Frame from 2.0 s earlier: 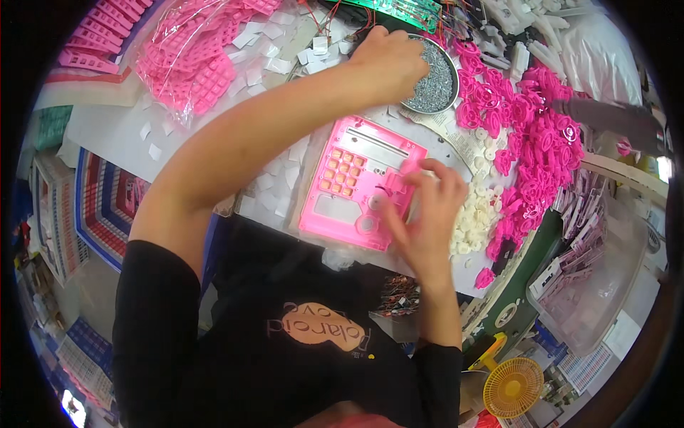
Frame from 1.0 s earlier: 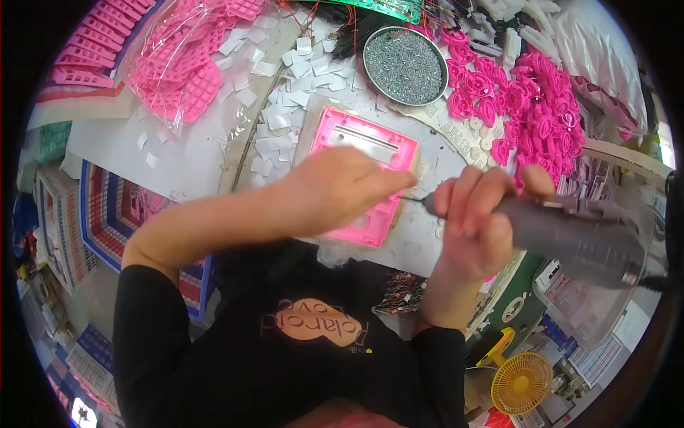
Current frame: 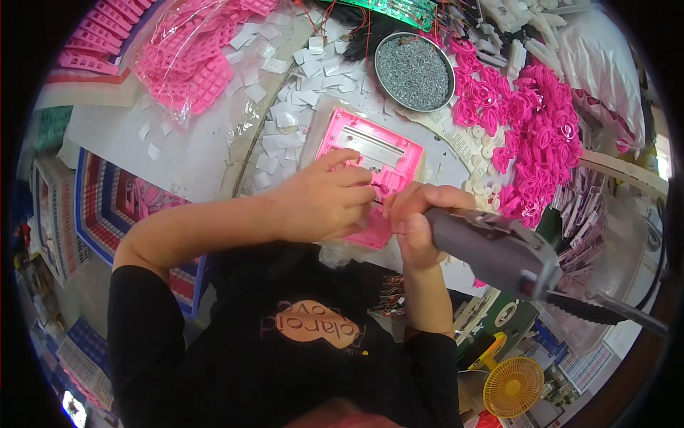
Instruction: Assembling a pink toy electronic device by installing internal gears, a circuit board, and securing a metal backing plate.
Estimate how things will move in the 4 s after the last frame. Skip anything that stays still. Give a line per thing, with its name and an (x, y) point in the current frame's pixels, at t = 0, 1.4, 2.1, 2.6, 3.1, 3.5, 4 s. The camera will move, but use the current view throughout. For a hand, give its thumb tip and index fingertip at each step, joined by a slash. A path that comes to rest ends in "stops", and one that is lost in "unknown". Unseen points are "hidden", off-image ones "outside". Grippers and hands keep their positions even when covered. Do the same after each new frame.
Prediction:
grey electric screwdriver: (479, 244) (661, 154) stops
pink rubber keypad: hidden (323, 141) (337, 170) hidden hidden hidden (335, 172)
left hand: (352, 227)/(360, 211) (285, 118)/(308, 120) (269, 153)/(279, 142) (310, 57)/(307, 49) outside outside outside
right hand: (402, 222)/(430, 191) (415, 215)/(481, 208) (347, 169)/(351, 150) (317, 248)/(327, 175) (316, 246)/(324, 174) unknown

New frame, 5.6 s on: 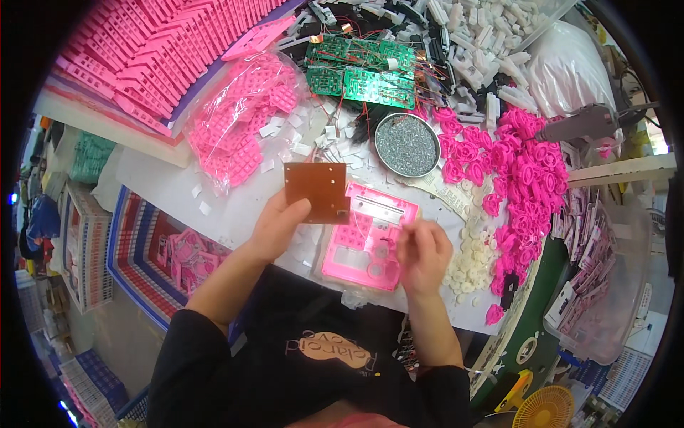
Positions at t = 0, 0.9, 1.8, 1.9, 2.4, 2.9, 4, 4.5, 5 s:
grey electric screwdriver: (577, 126) (577, 126) (577, 126) (577, 126) (577, 126) (577, 126) (507, 171) (395, 221) (381, 218)
brown-backed circuit board with wires: (316, 193) (363, 247) (356, 226) (355, 223) (357, 223) (359, 228) (357, 228) stops
left hand: (304, 206)/(321, 184) (336, 296)/(349, 268) (340, 275)/(348, 246) (340, 274)/(349, 245) (336, 263)/(350, 239) (415, 148)/(410, 145) (361, 251)/(357, 247) stops
right hand: (410, 223)/(395, 229) (371, 250)/(368, 234) (370, 235)/(377, 202) (364, 259)/(364, 232) (363, 267)/(361, 237) (360, 265)/(360, 240) (499, 170)/(501, 145) (389, 250)/(401, 222) (376, 238)/(387, 214)

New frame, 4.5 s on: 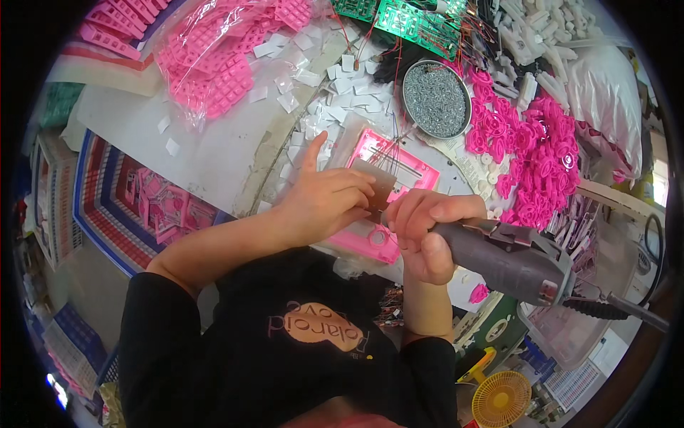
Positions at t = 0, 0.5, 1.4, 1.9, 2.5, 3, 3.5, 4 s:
grey electric screwdriver: (489, 251) (478, 241) (488, 224) (503, 274) (476, 263) (451, 257) (482, 268) (467, 201)
left hand: (362, 213)/(359, 207) (360, 211)/(360, 204) (360, 218)/(356, 211) (367, 216)/(370, 209) (432, 90)/(427, 93) (364, 185)/(358, 181) (350, 216)/(348, 208) (309, 243)/(304, 233)
right hand: (423, 242)/(441, 208) (406, 221)/(422, 190) (419, 202)/(437, 183) (441, 268)/(453, 231) (394, 242)/(417, 220) (369, 239)/(388, 217) (409, 262)/(425, 224) (379, 177)/(398, 157)

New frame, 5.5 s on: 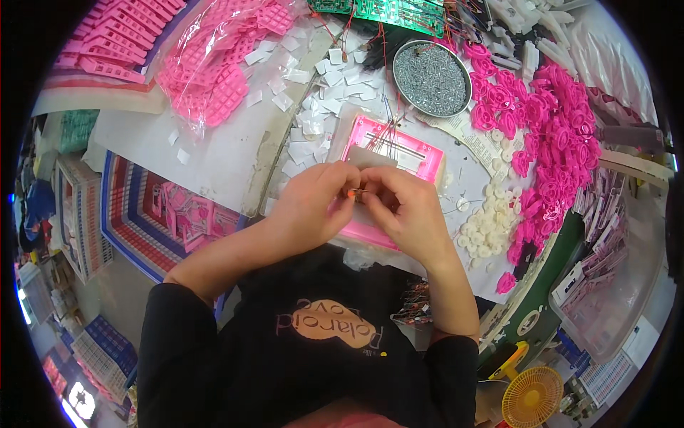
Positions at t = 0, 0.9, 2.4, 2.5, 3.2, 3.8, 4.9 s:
left hand: (346, 200)/(354, 185) (346, 202)/(347, 198) (339, 168)/(328, 138) (330, 162)/(313, 126) (349, 184)/(359, 176) (371, 234)/(368, 226) (342, 206)/(349, 193)
right hand: (367, 196)/(366, 181) (365, 210)/(364, 195) (364, 241)/(354, 216) (364, 242)/(354, 216) (354, 248)/(342, 210) (381, 237)/(389, 224) (396, 249)/(398, 242)

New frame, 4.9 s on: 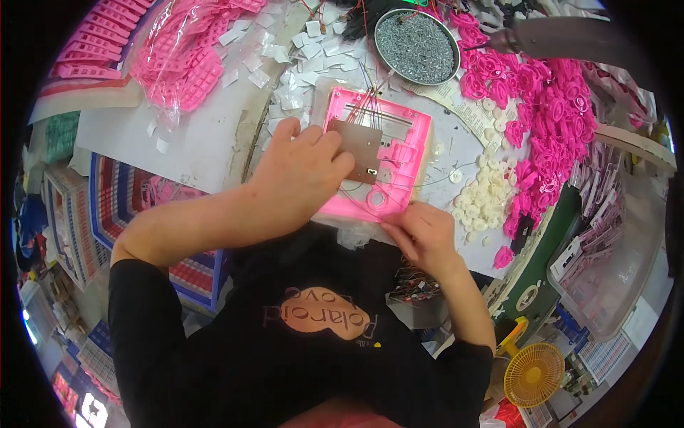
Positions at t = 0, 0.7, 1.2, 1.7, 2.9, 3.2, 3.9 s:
left hand: (326, 183)/(332, 169) (363, 237)/(382, 221) (367, 99)/(363, 78) (373, 102)/(383, 91) (377, 144)/(378, 139) (376, 153)/(380, 140) (369, 149)/(377, 139)
right hand: (386, 225)/(388, 217) (397, 208)/(395, 186) (380, 112)/(392, 114) (356, 165)/(350, 153) (386, 172)/(391, 166) (384, 174)/(391, 167) (389, 170)/(396, 166)

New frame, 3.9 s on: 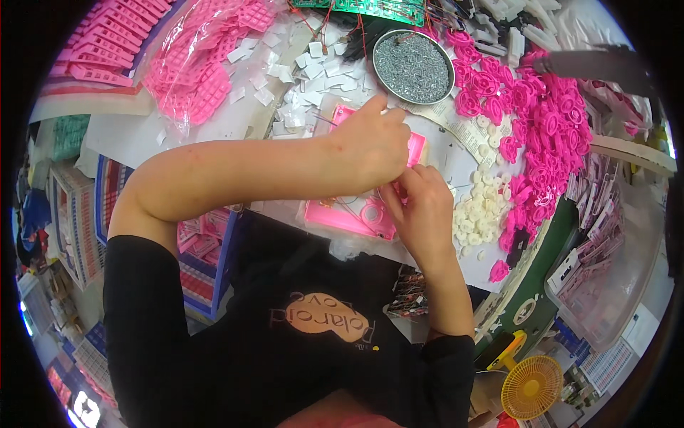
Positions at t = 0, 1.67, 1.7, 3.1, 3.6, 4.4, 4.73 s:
left hand: (369, 166)/(376, 157) (378, 145)/(376, 143) (378, 145)/(375, 142) (298, 290)/(292, 290) (291, 283)/(300, 279) (301, 283)/(304, 270) (297, 273)/(299, 261)
right hand: (387, 187)/(393, 182) (394, 180)/(388, 163) (392, 180)/(387, 161) (334, 316)/(334, 296) (339, 303)/(347, 295) (325, 305)/(320, 294) (338, 311)/(328, 292)

